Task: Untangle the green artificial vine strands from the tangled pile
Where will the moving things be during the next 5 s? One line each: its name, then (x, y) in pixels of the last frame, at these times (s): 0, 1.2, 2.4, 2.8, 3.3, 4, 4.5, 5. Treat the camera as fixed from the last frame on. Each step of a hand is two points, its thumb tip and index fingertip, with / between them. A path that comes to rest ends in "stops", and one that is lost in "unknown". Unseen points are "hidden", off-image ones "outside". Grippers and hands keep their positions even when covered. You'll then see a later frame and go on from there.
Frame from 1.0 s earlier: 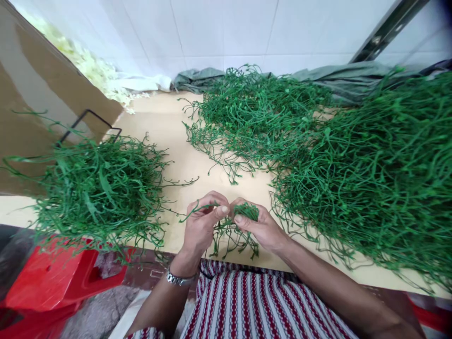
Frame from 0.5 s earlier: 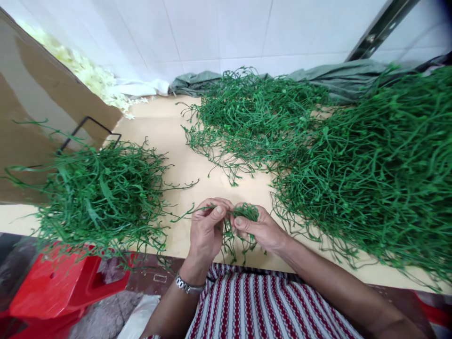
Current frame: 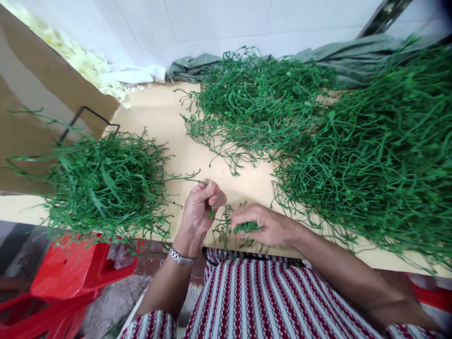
bundle of green vine strands: (246, 227) (257, 203) (277, 198) (282, 194) (280, 202) (274, 213) (286, 205) (270, 218)
green vine sprig: (218, 215) (217, 207) (256, 202) (254, 199) (253, 203) (251, 223) (243, 215) (243, 209)
left hand: (221, 186)/(217, 198) (165, 195)/(176, 210) (254, 199)/(263, 202) (250, 197)/(254, 202) (256, 201)/(259, 204) (256, 216)/(247, 231) (250, 205)/(251, 214) (239, 205)/(250, 208)
right hand: (233, 229)/(241, 234) (245, 207)/(248, 209) (259, 201)/(263, 204) (263, 202)/(258, 191) (261, 206)/(263, 203) (259, 225)/(259, 223) (271, 212)/(267, 209) (263, 221)/(261, 222)

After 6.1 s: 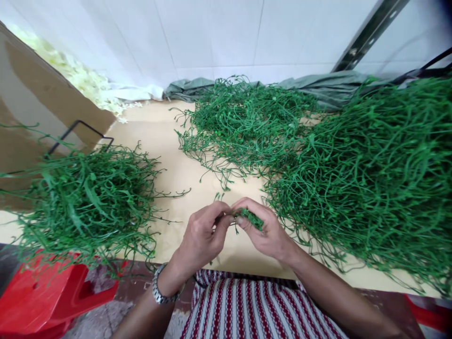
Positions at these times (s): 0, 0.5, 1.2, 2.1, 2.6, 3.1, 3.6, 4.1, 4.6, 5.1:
bundle of green vine strands: (251, 218) (247, 218) (247, 250) (235, 220) (240, 215) (243, 220) (249, 225) (236, 217) (249, 211) (254, 211)
green vine sprig: (230, 216) (230, 223) (229, 244) (218, 233) (220, 229) (218, 232) (213, 222) (221, 219) (233, 225) (227, 219)
left hand: (229, 217)/(232, 220) (228, 219)/(233, 225) (223, 243)/(216, 256) (227, 206)/(223, 217) (227, 207)/(225, 209) (215, 194)/(211, 201) (212, 195)/(210, 201) (219, 198)/(220, 193) (228, 214)/(227, 215) (219, 210)/(222, 212)
right hand: (237, 220)/(233, 218) (237, 221)/(234, 220) (258, 246)/(247, 251) (224, 220)/(218, 212) (226, 215)/(228, 220) (232, 219)/(231, 226) (239, 220)/(229, 213) (232, 216)/(224, 214) (233, 214)/(230, 215) (234, 215)/(228, 201)

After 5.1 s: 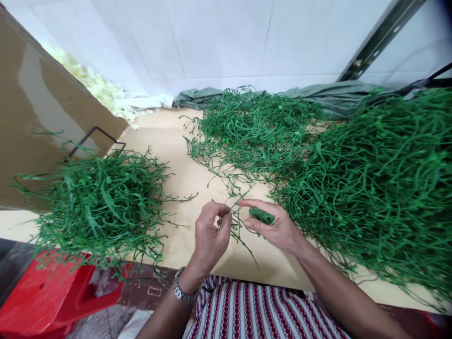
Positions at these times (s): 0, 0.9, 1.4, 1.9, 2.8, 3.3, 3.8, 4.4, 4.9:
bundle of green vine strands: (262, 217) (252, 219) (254, 247) (270, 301) (285, 223) (250, 222) (251, 227) (246, 226) (243, 227)
green vine sprig: (235, 224) (240, 241) (229, 285) (242, 303) (228, 232) (236, 231) (238, 238) (236, 240) (232, 239)
left hand: (227, 214)/(230, 217) (240, 218)/(240, 227) (232, 242)/(236, 254) (242, 288)/(245, 308) (231, 212)/(231, 212) (231, 213)/(229, 210) (235, 224)/(233, 226) (231, 224)/(233, 226) (228, 218)/(228, 224)
right hand: (242, 220)/(236, 206) (239, 226)/(241, 219) (263, 238)/(258, 247) (266, 284)/(269, 291) (265, 219)/(265, 223) (236, 226)/(231, 218) (243, 227)/(234, 224) (232, 228)/(234, 232) (230, 227)/(229, 228)

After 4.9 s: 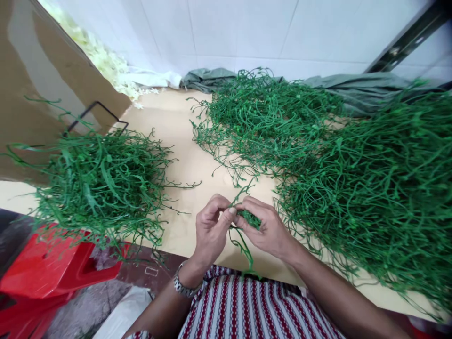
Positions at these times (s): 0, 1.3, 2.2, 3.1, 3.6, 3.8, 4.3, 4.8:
bundle of green vine strands: (249, 219) (244, 218) (256, 216) (257, 205) (256, 209) (254, 213) (261, 207) (261, 209)
green vine sprig: (237, 231) (232, 240) (230, 217) (235, 225) (237, 216) (231, 213) (225, 208) (223, 208)
left hand: (234, 209)/(233, 215) (233, 199)/(232, 210) (238, 195)/(233, 201) (247, 200)/(243, 198) (241, 199)/(237, 202) (236, 196)/(232, 203) (228, 189)/(222, 196) (226, 196)/(225, 202)
right hand: (236, 218)/(234, 219) (245, 220)/(244, 223) (255, 210)/(241, 206) (238, 212)/(241, 211) (241, 216)/(247, 220) (240, 216)/(240, 218) (245, 212)/(246, 218) (245, 211)/(245, 214)

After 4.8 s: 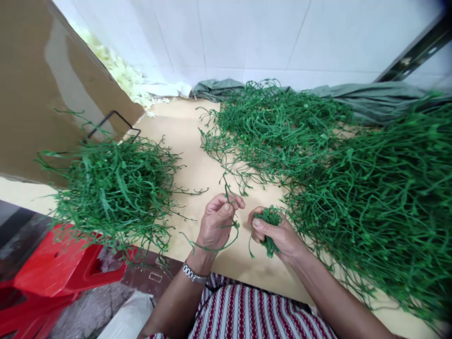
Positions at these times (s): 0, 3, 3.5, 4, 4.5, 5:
right hand: (253, 222)/(252, 224) outside outside (354, 142)/(348, 140) (294, 139)/(293, 141) (289, 107)/(284, 110)

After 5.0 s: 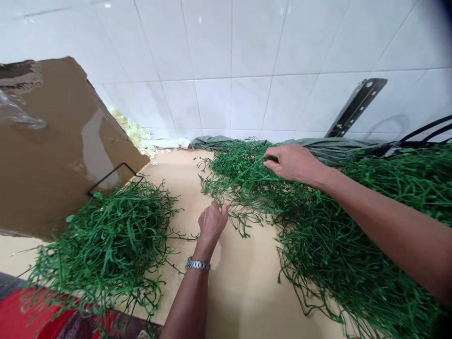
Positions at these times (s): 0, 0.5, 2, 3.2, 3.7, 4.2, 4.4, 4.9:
small tangle of green vine strands: (234, 211) (228, 208) (244, 273) (262, 274) (266, 259) (260, 284) (259, 282) (253, 278)
left hand: (226, 206)/(223, 212) (214, 195)/(216, 203) (222, 292)/(232, 288) (239, 271)/(247, 263) (248, 247)/(254, 241) (251, 260)/(257, 277) (244, 258)/(250, 271) (240, 265)/(245, 275)
right hand: (268, 162)/(265, 163) (245, 189)/(238, 184) (260, 235)/(254, 231) (286, 232)/(280, 229) (274, 247)/(263, 246) (270, 260)/(260, 262) (266, 267)/(258, 270) (260, 291)/(248, 288)

